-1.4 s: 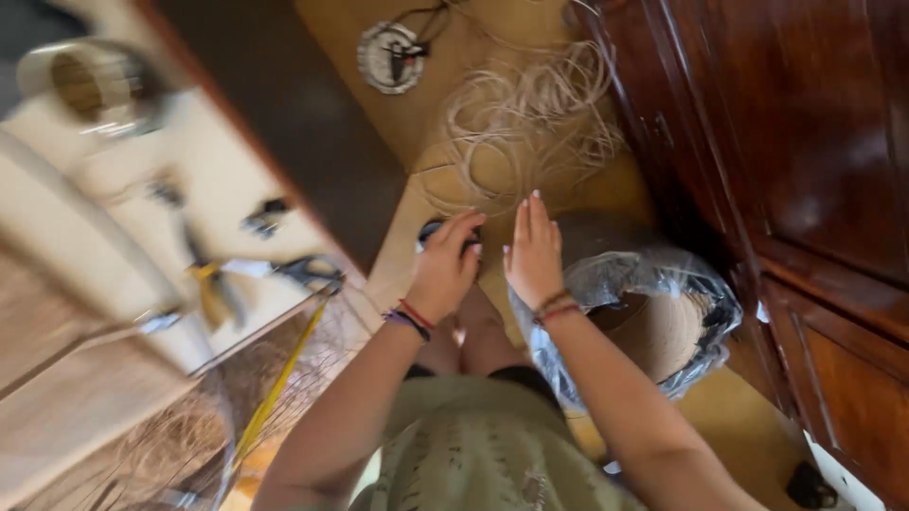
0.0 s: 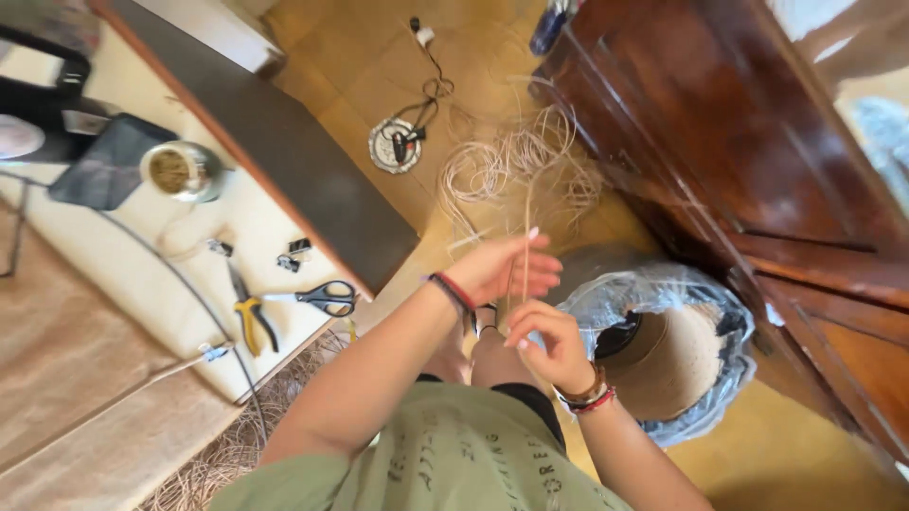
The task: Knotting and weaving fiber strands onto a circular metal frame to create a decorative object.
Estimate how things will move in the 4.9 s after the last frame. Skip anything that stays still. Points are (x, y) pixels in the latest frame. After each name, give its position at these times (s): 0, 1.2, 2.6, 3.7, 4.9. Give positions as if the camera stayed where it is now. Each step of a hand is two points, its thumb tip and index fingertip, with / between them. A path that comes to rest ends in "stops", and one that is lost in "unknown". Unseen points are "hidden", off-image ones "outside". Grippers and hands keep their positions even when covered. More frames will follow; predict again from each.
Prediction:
long tan fiber strand: (527, 263) (581, 145) (557, 181) (572, 157) (575, 134)
left hand: (534, 234)/(550, 242) (424, 37)/(465, 17) (410, 52)/(444, 26) (460, 163)/(454, 162) (571, 158)/(557, 162)
right hand: (514, 342)/(508, 346) (671, 160)/(653, 207) (623, 212)/(613, 242) (696, 91)/(673, 89) (602, 129)/(567, 119)

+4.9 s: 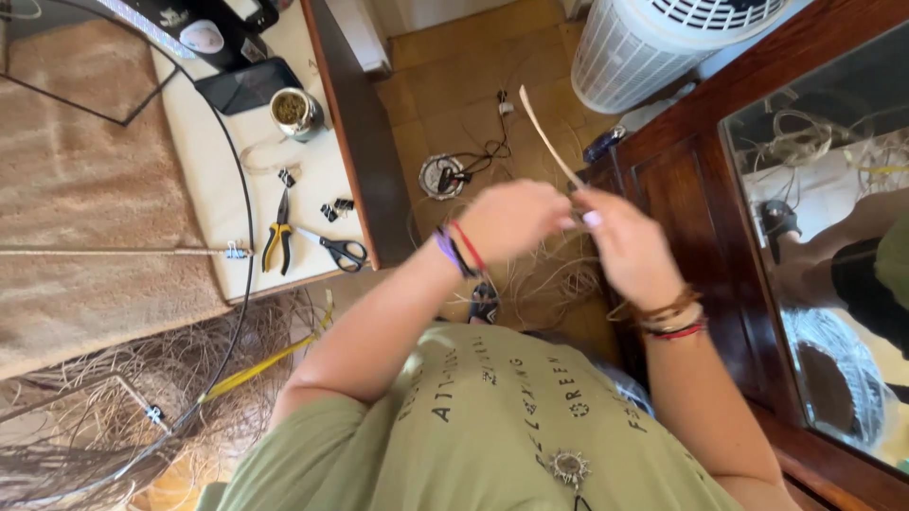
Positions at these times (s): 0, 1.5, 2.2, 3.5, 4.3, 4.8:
long tan fiber strand: (575, 210) (579, 206) (578, 200) (596, 163) (560, 195) (564, 237)
left hand: (566, 225)/(556, 224) (571, 195)/(561, 202) (542, 193)/(535, 205) (564, 197)/(565, 191) (487, 158)/(479, 174) (513, 197)/(508, 195)
right hand: (593, 214)/(574, 199) (608, 209)/(592, 199) (640, 215)/(617, 208) (603, 208)/(580, 202) (650, 206)/(644, 220) (625, 210)/(607, 207)

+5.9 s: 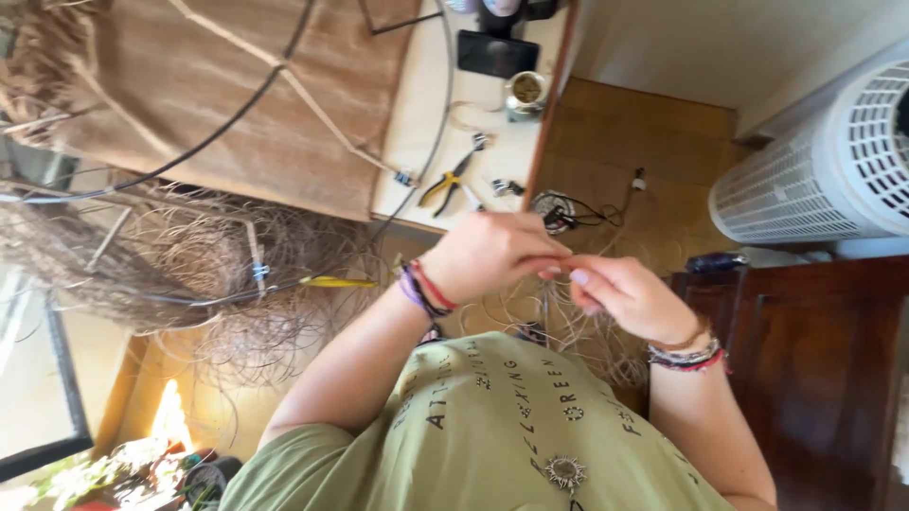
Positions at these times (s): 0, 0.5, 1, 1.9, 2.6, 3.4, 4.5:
long tan fiber strand: (565, 267) (429, 269) (377, 262) (357, 249) (375, 266) (366, 307) (377, 287)
left hand: (562, 267)/(559, 260) (386, 267)/(392, 255) (330, 235)/(344, 230) (276, 213)/(288, 207) (247, 275)/(245, 274) (324, 341)/(307, 255) (236, 295)/(249, 277)
right hand: (575, 271)/(552, 273) (478, 284)/(460, 293) (426, 301)/(412, 312) (432, 281)/(427, 285) (504, 290)/(496, 292) (398, 309)/(397, 303) (455, 297)/(453, 295)

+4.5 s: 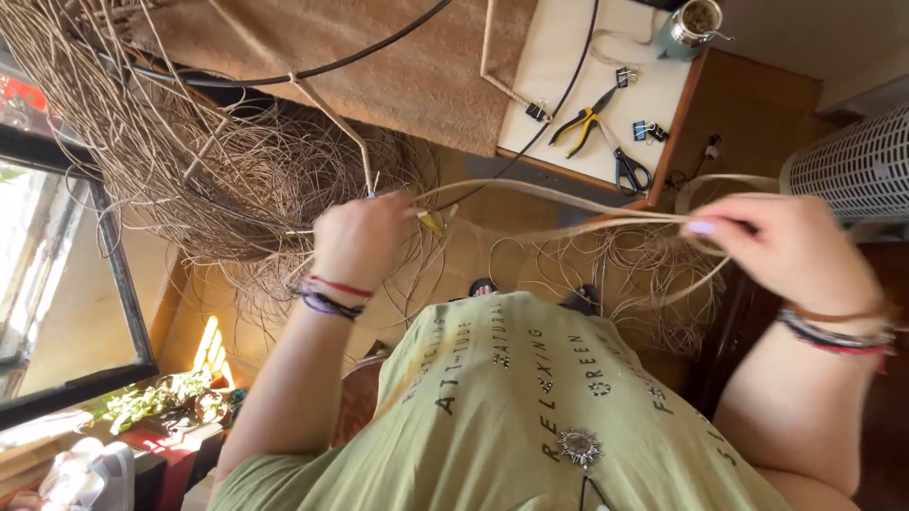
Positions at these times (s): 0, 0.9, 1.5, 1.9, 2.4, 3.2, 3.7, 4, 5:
long tan fiber strand: (589, 213) (564, 232) (590, 239) (539, 206) (555, 206) (540, 184) (411, 53) outside outside
left hand: (408, 213)/(415, 196) (609, 244)/(605, 180) (590, 257)/(588, 157) (467, 222)/(455, 220) (528, 212)/(513, 218) (505, 180)/(504, 181) (368, 82)/(377, 95) outside outside
right hand: (698, 227)/(683, 226) (598, 226)/(590, 228) (578, 221)/(574, 221) (615, 217)/(607, 214) (609, 203)/(587, 209) (584, 191)/(587, 198) (474, 22)/(445, 18) outside outside

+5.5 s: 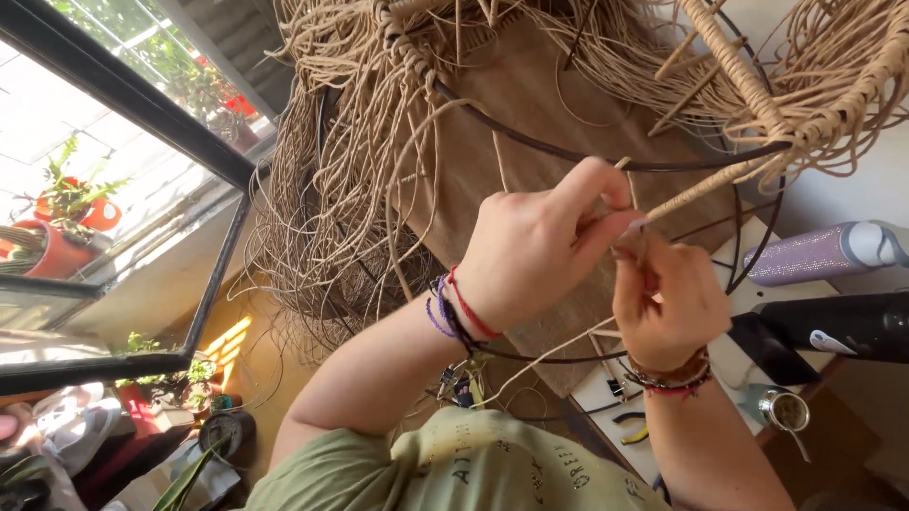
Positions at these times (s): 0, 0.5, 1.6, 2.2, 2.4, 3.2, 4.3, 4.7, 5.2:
long tan fiber strand: (625, 220) (590, 245) (575, 221) (565, 244) (569, 236) (560, 251) (556, 242) (554, 255) (549, 252)
left hand: (634, 213)/(606, 208) (573, 292)/(584, 285) (555, 257)/(545, 260) (465, 304)/(461, 306) (559, 285)/(567, 231) (465, 331)/(460, 329) (521, 286)/(520, 279) (506, 312)/(498, 310) (520, 318)/(512, 296)
right hand: (629, 248)/(638, 233) (600, 270)/(596, 267) (578, 265)/(573, 264) (577, 260)/(565, 270) (564, 260)/(559, 264) (574, 261)/(556, 270) (562, 257)/(548, 266) (563, 257)/(554, 268) (554, 258)/(545, 271)

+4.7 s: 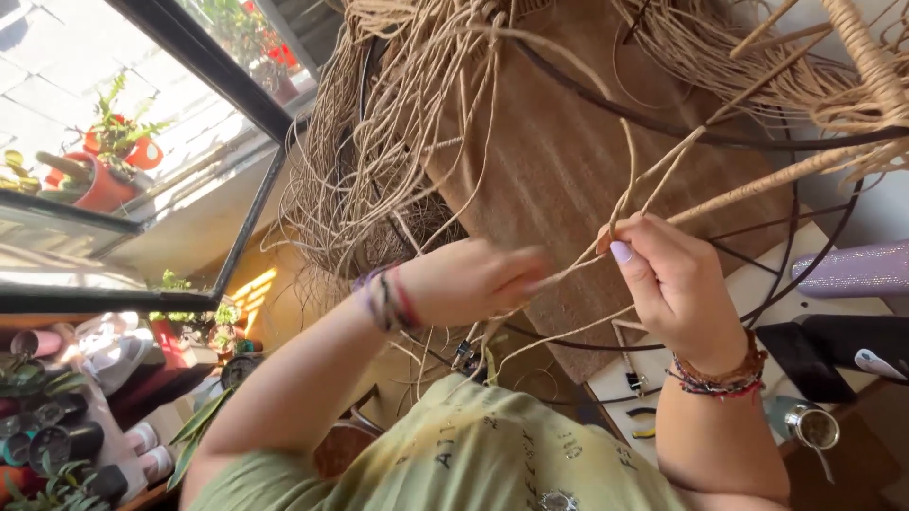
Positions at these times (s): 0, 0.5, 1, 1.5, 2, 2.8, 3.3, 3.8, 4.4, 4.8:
long tan fiber strand: (604, 236) (601, 231) (602, 225) (595, 223) (584, 220) (575, 231) (567, 217) (595, 187) (570, 159) (608, 169)
left hand: (543, 290)/(533, 287) (560, 297)/(552, 274) (570, 243)/(585, 233) (573, 269)/(565, 235) (555, 247)/(568, 210) (431, 280)/(419, 288) (539, 242)/(544, 244) (532, 189)/(537, 217) (539, 175)/(550, 103) (587, 177)/(625, 151)
right hand: (616, 238)/(603, 249) (606, 238)/(593, 251) (608, 236)/(597, 247) (599, 236)/(588, 250) (593, 232)/(589, 240) (588, 232)/(576, 236) (571, 246)/(581, 217) (665, 178)/(690, 174) (587, 187)/(571, 211) (600, 217)/(600, 248)

